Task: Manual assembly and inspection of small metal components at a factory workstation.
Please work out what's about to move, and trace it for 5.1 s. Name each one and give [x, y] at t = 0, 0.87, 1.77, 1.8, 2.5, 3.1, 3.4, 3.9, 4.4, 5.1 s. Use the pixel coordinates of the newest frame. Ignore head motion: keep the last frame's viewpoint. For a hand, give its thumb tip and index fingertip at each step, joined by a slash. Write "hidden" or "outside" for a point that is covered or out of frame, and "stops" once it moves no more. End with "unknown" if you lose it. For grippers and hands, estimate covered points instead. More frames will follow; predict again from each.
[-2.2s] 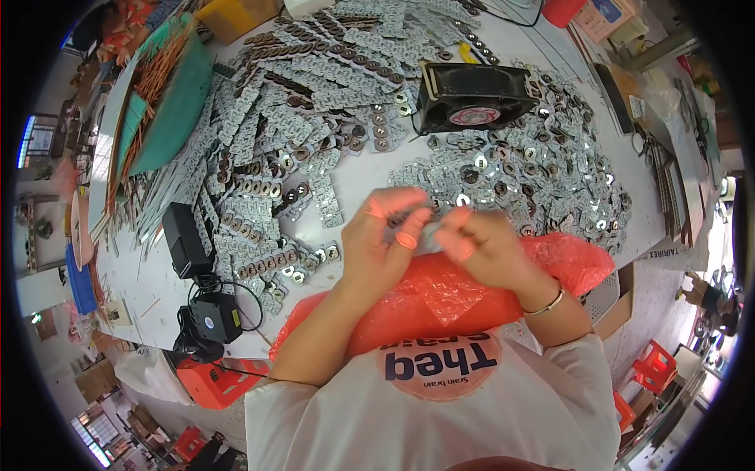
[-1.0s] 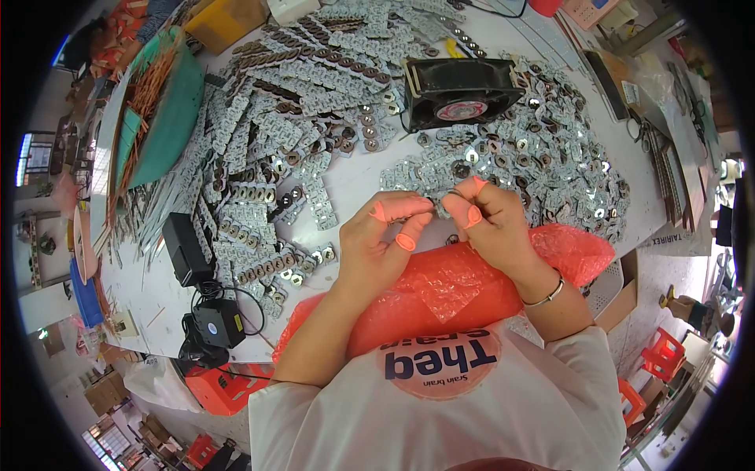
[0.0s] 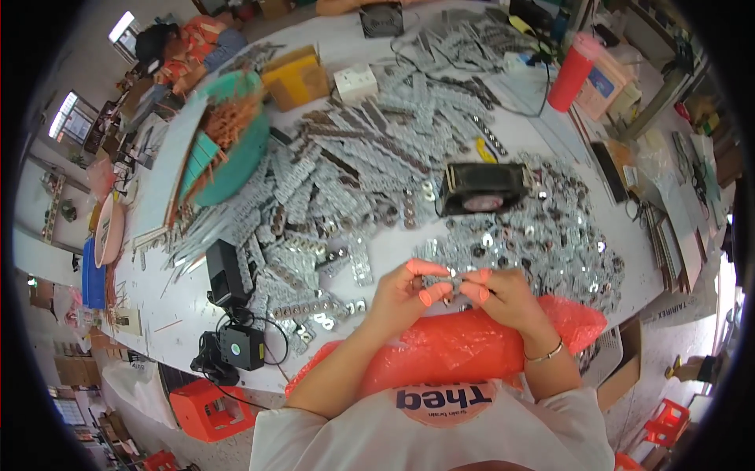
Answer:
small LED circuit board strip: [446, 283] [452, 282] [444, 276] [443, 275] [455, 278] [459, 276] [453, 272] [455, 266] [429, 272] [445, 279]
left hand: [446, 293]/[445, 276] [435, 289]/[438, 277] [435, 281]/[434, 261] [435, 281]/[435, 262] [443, 288]/[443, 275] [446, 289]/[446, 278] [441, 282]/[437, 269] [445, 278]/[445, 265] [420, 280]/[416, 266] [440, 291]/[441, 273]
right hand: [465, 288]/[466, 285] [459, 279]/[462, 287] [469, 272]/[466, 264] [466, 276]/[463, 268] [463, 278]/[466, 284] [468, 268]/[467, 277] [467, 269]/[466, 280] [466, 265]/[466, 262] [453, 279]/[445, 279] [457, 281]/[452, 279]

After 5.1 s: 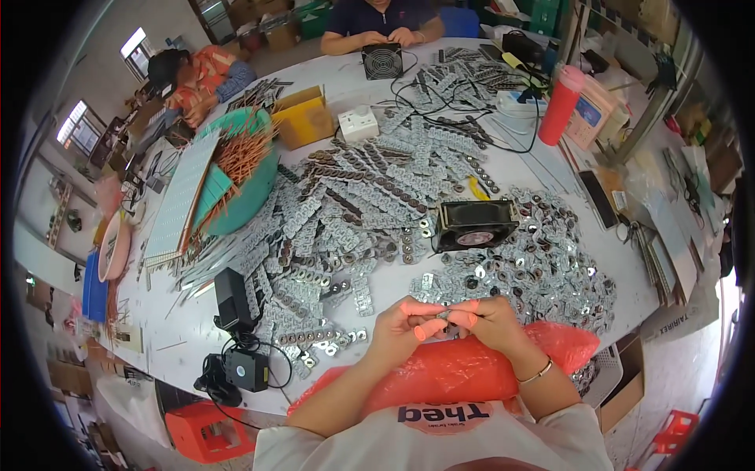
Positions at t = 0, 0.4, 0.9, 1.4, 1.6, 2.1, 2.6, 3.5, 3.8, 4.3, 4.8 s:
small LED circuit board strip: [442, 316] [450, 330] [451, 312] hidden hidden hidden hidden hidden hidden hidden hidden
small LED circuit board strip: [362, 294] [362, 294] [362, 294] [362, 294] [362, 294] [362, 294] [362, 294] [408, 289] [417, 309] [421, 316] [424, 309]
red bubble wrap sheet: [446, 371] [446, 371] [446, 371] [446, 371] [446, 371] [479, 389] [440, 395] [437, 383] stops
silver coin cell battery: hidden hidden hidden [500, 282] [473, 308] [485, 302] [426, 311] [441, 286] [441, 293] [441, 305] hidden
left hand: [438, 326]/[438, 310] [440, 336]/[444, 317] [447, 332]/[438, 311] [444, 322]/[441, 306] [455, 352]/[456, 331] [464, 379]/[472, 375] [424, 377]/[429, 363] [410, 294]/[398, 276] [419, 312]/[414, 296] [424, 321]/[423, 309] [424, 319]/[422, 305]
right hand: [453, 317]/[448, 316] [459, 320]/[454, 327] [459, 305]/[457, 315] [508, 278]/[495, 290] [484, 298]/[474, 311] [491, 281]/[484, 302] [431, 308]/[423, 315] [446, 283]/[441, 289] [437, 303]/[437, 301] [444, 300]/[443, 312] [440, 304]/[447, 311]

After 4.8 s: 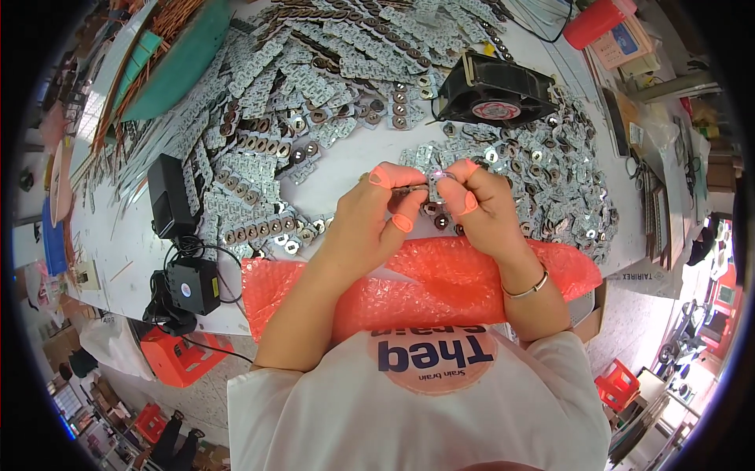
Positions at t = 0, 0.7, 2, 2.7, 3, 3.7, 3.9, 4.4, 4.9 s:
small LED circuit board strip: [421, 187] [431, 184] [427, 185] [419, 178] [422, 177] [437, 182] [437, 182] [438, 182] [444, 181]
left hand: [420, 201]/[419, 181] [421, 189]/[419, 176] [418, 196]/[415, 175] [408, 182]/[412, 165] [419, 188]/[416, 167] [427, 196]/[420, 175] [420, 192]/[417, 175] stops
right hand: [442, 182]/[449, 193] [442, 180]/[446, 185] [449, 177]/[448, 186] [446, 171]/[442, 178] [453, 174]/[446, 172] [456, 170]/[453, 181] stops

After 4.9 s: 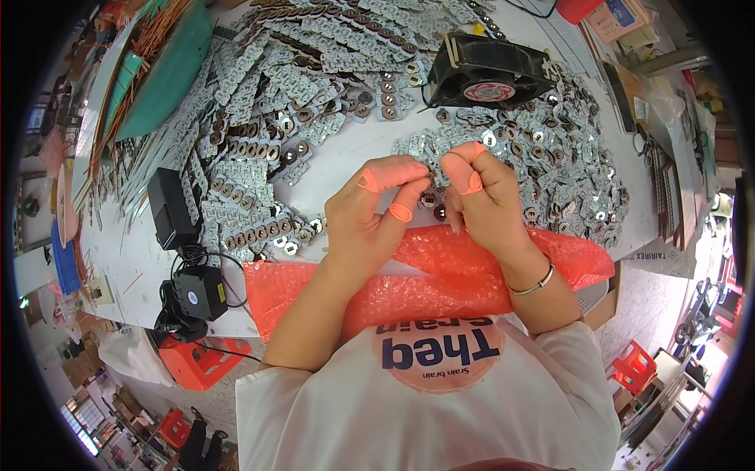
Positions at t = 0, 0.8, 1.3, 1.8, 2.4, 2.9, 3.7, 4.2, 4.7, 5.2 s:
small LED circuit board strip: hidden hidden hidden hidden hidden [396, 179] [398, 206] [413, 202] [420, 185] [422, 185]
circuit strip with round discs: hidden hidden hidden [310, 231] [333, 220] [310, 183] stops
silver coin cell battery: hidden hidden hidden [482, 129] [420, 184] [424, 187] [430, 194] hidden hidden hidden
left hand: [416, 184]/[414, 171] [418, 192]/[422, 164] [428, 192]/[415, 171] [435, 189]/[427, 170] [334, 229]/[328, 208] [404, 192]/[406, 161] [402, 216]/[396, 211] [406, 215]/[409, 209] [408, 195]/[403, 180] [407, 192]/[406, 177]
right hand: [447, 162]/[444, 178] [442, 173]/[439, 183] [446, 157]/[445, 174] [489, 121]/[477, 136] [431, 182]/[426, 184] [420, 178]/[414, 197] [433, 204]/[440, 205] [437, 186]/[436, 205] [435, 180]/[442, 199] [435, 174]/[440, 192]

